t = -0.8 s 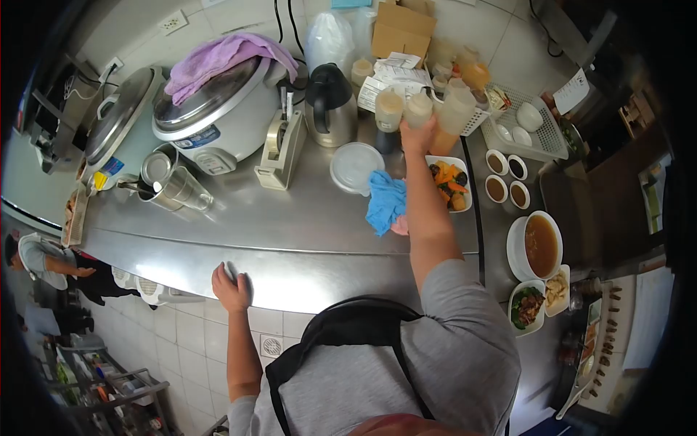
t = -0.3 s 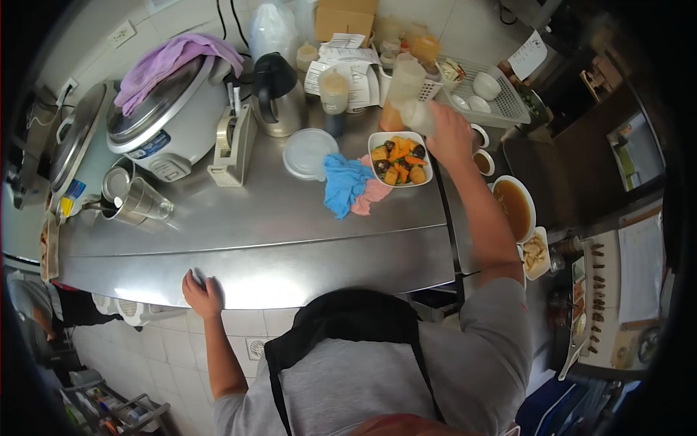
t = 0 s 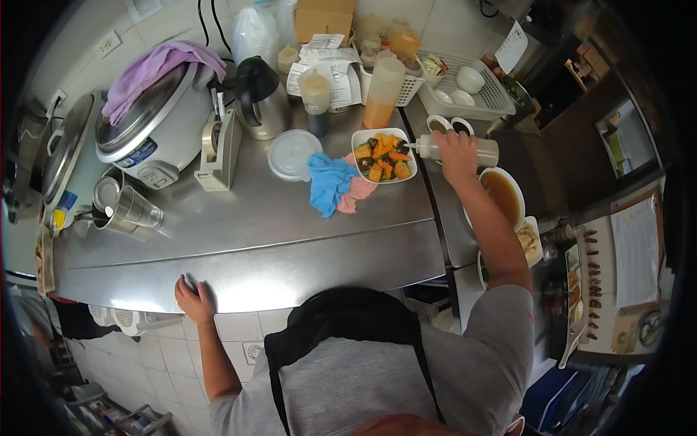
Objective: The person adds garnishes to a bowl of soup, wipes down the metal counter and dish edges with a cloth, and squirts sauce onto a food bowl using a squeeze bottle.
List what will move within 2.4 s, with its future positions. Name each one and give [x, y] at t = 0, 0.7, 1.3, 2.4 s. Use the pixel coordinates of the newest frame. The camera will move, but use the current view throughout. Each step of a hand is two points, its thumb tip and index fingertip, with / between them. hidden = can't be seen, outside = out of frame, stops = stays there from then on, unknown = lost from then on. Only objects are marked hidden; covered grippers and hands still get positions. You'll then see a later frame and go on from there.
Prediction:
translucent white squeeze bottle: [457, 150] [457, 151] [375, 89] hidden
left hand: [199, 285]/[182, 276] [199, 286]/[182, 278] [200, 285]/[184, 277] [211, 329]/[190, 320]
right hand: [448, 149]/[438, 133] [446, 148]/[441, 135] [367, 110]/[387, 78] [220, 194]/[214, 161]

